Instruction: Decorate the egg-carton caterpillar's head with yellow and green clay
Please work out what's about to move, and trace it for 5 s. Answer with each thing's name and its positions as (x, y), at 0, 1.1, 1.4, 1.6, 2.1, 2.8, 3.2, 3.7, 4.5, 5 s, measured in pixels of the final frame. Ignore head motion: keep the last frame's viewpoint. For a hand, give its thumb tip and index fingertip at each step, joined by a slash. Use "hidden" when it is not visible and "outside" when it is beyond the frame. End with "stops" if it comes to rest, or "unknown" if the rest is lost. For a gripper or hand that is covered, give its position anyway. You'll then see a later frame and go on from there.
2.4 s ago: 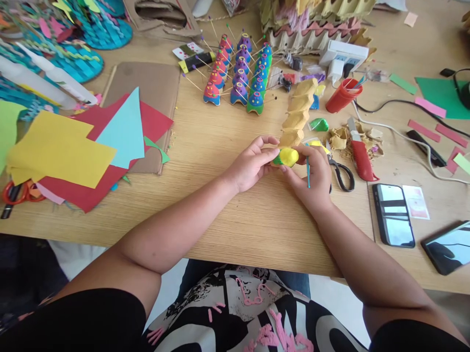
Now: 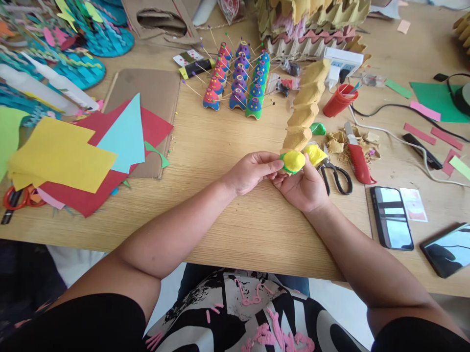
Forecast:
yellow egg-carton strip with yellow and green clay head: (305, 114) (308, 105) (310, 103) (309, 104) (308, 103) (301, 115) (300, 115) (301, 114) (290, 134) (291, 133)
thin blue sculpting tool: hidden hidden hidden hidden hidden hidden hidden hidden (321, 172) (312, 179)
left hand: (287, 161)/(285, 167) (281, 155)/(281, 168) (281, 154)/(279, 165) (281, 153)/(278, 165) (280, 152)/(276, 163) (288, 160)/(286, 165) (283, 146)/(283, 164) (278, 148)/(279, 157) (275, 145)/(277, 155) (274, 153)/(284, 154)
right hand: (305, 147)/(280, 161) (297, 150)/(286, 156) (296, 153)/(284, 157) (296, 153)/(284, 157) (292, 155)/(284, 161) (301, 145)/(287, 155) (300, 144)/(284, 156) (304, 149)/(288, 159) (296, 169)/(300, 170) (285, 173)/(290, 176)

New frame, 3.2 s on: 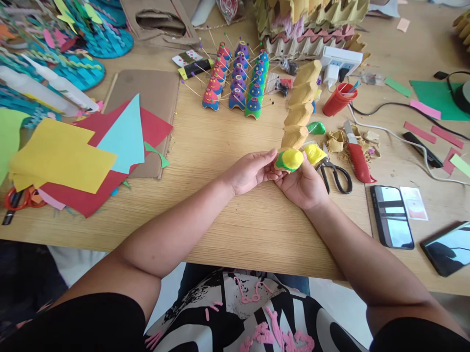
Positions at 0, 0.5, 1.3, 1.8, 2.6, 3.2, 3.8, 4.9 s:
yellow egg-carton strip with yellow and green clay head: (299, 114) (299, 113) (289, 133) stops
thin blue sculpting tool: hidden hidden (320, 171) (312, 178) (305, 179) (306, 179) (305, 181) (308, 179)
left hand: (282, 146)/(282, 163) (278, 147)/(278, 156) (274, 145)/(276, 155) (273, 153)/(283, 154) (275, 157)/(283, 158) (277, 158)/(284, 160) (282, 157)/(282, 161) (276, 155)/(285, 161)
right hand: (299, 144)/(283, 156) (303, 148)/(287, 159) (295, 168)/(299, 169) (284, 173)/(289, 175) (282, 170)/(288, 175) (283, 169)/(288, 174) (282, 169)/(288, 173) (285, 166)/(291, 173)

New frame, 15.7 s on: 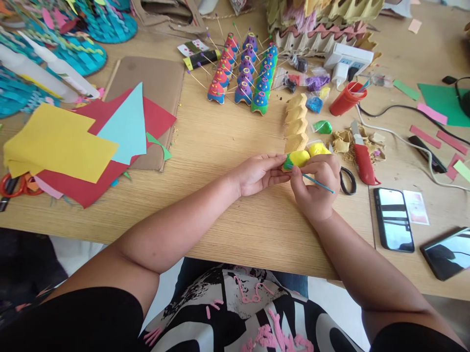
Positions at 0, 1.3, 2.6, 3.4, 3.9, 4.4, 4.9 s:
thin blue sculpting tool: (314, 181) (316, 180) (321, 179) (321, 178) (319, 176) (328, 172) (347, 167)
left hand: (285, 158)/(292, 160) (289, 159)/(294, 163) (293, 168)/(296, 167) (293, 168)/(296, 167) (292, 169)/(295, 167) (290, 165)/(294, 166) (287, 161)/(293, 160)
right hand: (291, 167)/(298, 173) (295, 165)/(301, 174) (299, 166)/(308, 174) (298, 166)/(307, 174) (299, 165)/(308, 174) (313, 161)/(316, 173) (345, 154)/(336, 162)

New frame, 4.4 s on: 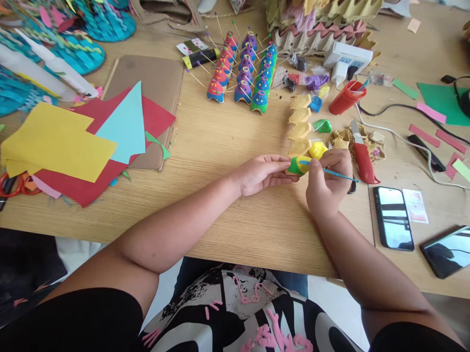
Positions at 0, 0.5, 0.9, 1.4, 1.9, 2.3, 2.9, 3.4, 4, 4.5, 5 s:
yellow egg-carton strip with yellow and green clay head: (300, 133) (298, 130) (296, 128) (298, 128) (298, 126) (301, 125) (318, 125) (315, 125) (316, 121) stops
thin blue sculpting tool: (328, 171) (346, 166) (335, 165) hidden hidden hidden hidden hidden hidden hidden hidden
left hand: (290, 164)/(294, 165) (287, 160)/(293, 159) (282, 148)/(288, 150) (282, 148)/(288, 151) (286, 145)/(285, 157) (294, 149)/(285, 159) (300, 161)/(291, 169) (295, 154)/(290, 167) (296, 157)/(290, 169) stops
right hand: (313, 160)/(316, 172) (345, 153)/(336, 161) (341, 156)/(332, 156) (304, 151)/(298, 162) (304, 148)/(298, 159) (301, 143)/(301, 162) (318, 139)/(301, 164) (312, 140)/(304, 153) (308, 143)/(301, 152) (305, 149)/(302, 152) (310, 149)/(302, 151)

